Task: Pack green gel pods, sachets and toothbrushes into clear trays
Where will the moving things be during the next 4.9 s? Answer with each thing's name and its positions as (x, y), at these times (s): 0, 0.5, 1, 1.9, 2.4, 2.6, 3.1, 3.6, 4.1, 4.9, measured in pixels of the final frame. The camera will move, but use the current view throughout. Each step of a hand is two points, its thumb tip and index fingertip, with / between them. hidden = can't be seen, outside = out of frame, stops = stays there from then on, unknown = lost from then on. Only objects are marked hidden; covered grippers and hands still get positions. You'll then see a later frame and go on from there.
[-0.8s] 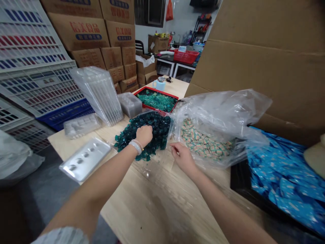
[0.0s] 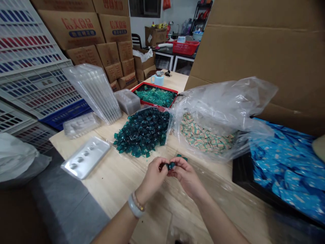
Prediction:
green gel pod: (172, 165) (189, 182) (209, 183) (190, 162) (193, 163) stops
green gel pod: hidden hidden (185, 185) (182, 167) (194, 170) (202, 179) (203, 171) (197, 167) stops
green gel pod: hidden hidden hidden hidden hidden hidden hidden hidden (163, 120) (205, 169)
green gel pod: hidden hidden hidden hidden hidden hidden hidden hidden (151, 126) (197, 174)
left hand: (165, 166)/(169, 164) (186, 183)/(189, 181) (186, 186)/(191, 185) (182, 169)/(188, 166) (195, 171)/(196, 172) (207, 179)/(205, 187) (184, 157)/(187, 155) (152, 124)/(152, 121) (152, 124)/(154, 122) (199, 175)/(200, 172)
right hand: (173, 166)/(172, 163) (192, 185)/(184, 178) (209, 183)/(204, 179) (192, 164)/(186, 159) (200, 176)/(196, 167) (205, 183)/(202, 178) (199, 170)/(196, 166) (163, 113)/(159, 113) (165, 119)/(161, 118) (208, 172)/(201, 167)

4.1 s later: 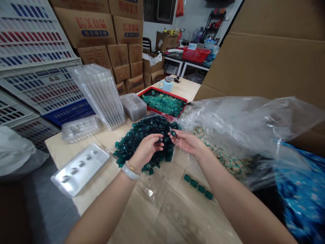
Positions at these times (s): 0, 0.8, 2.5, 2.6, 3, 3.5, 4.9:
green gel pod: (173, 134) (215, 197) hidden hidden hidden hidden hidden
green gel pod: (160, 140) (207, 203) hidden hidden hidden hidden hidden
left hand: (160, 139)/(163, 136) (214, 210)/(215, 205) unknown
right hand: (175, 133)/(171, 131) (224, 205)/(216, 197) unknown

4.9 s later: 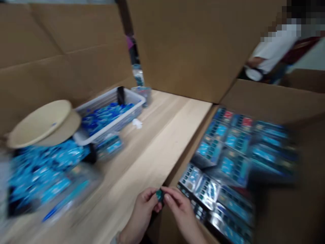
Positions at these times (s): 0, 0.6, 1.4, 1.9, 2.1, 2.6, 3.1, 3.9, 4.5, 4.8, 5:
green gel pod: (160, 195) outside outside stops
left hand: (161, 192)/(161, 199) outside outside outside outside outside outside outside outside outside outside
right hand: (172, 193)/(167, 186) outside outside outside outside outside outside outside outside outside outside

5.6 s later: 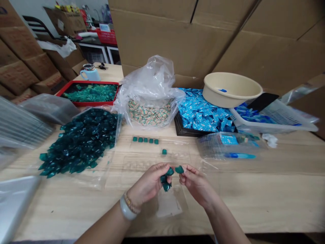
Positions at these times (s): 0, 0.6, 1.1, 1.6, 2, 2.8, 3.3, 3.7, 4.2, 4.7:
green gel pod: (179, 169) (171, 168) (171, 152) stops
green gel pod: (170, 171) (165, 165) (161, 158) (178, 152) stops
green gel pod: hidden hidden (158, 172) (170, 170) (172, 161) (183, 154) (132, 150) (144, 158) (169, 169) (185, 152)
left hand: (172, 166)/(175, 171) (165, 158)/(166, 164) (160, 154)/(162, 158) (171, 162)/(171, 159) (168, 156)/(168, 149) (166, 166)/(166, 159) (111, 141)/(112, 137) (144, 157)/(149, 157) (173, 170)/(172, 171) (179, 154)/(181, 151)
right hand: (182, 168)/(180, 171) (174, 168)/(169, 166) (170, 154)/(167, 149) (180, 154)/(176, 153) (176, 162)/(175, 160) (183, 153)/(184, 156) (133, 150)/(135, 151) (144, 156)/(145, 159) (176, 174)/(172, 168) (188, 154)/(186, 154)

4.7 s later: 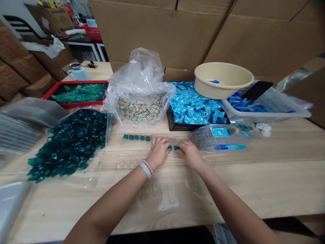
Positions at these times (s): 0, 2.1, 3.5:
green gel pod: (157, 147) (157, 147) (166, 145)
green gel pod: (163, 148) (163, 148) (171, 149)
green gel pod: (170, 148) (170, 148) (177, 151)
clear plastic tray: (172, 156) (172, 156) (180, 150)
left hand: (170, 150)/(172, 147) (89, 122)/(92, 117) (165, 140)/(170, 140)

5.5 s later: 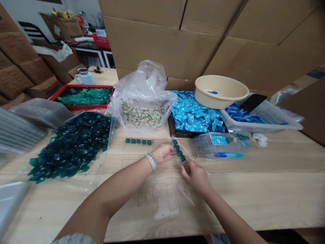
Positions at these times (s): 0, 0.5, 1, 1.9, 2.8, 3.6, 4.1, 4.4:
green gel pod: (175, 143) (166, 146) (165, 148) (155, 152) stops
green gel pod: (177, 148) (170, 151) (168, 153) (160, 155) stops
green gel pod: (180, 153) (174, 156) (171, 157) (165, 159) stops
green gel pod: (182, 159) (176, 161) (173, 162) (170, 162) stops
green gel pod: hidden hidden hidden hidden (79, 145) (77, 144) (123, 155) (126, 168)
clear plastic tray: (187, 157) (180, 158) (176, 157) (169, 155) stops
left hand: (173, 151)/(180, 150) (165, 153)/(167, 150) (168, 170)/(169, 171) (83, 134)/(85, 131) (76, 140)/(79, 146) (64, 146)/(72, 144) (68, 139)/(62, 131) (123, 159)/(125, 167)
right hand: (184, 166)/(184, 158) (178, 168)/(177, 159) (173, 171)/(173, 160) (98, 145)/(95, 138) (84, 145)/(80, 144) (84, 140)/(79, 141) (120, 154)/(126, 157) (128, 166)/(134, 171)

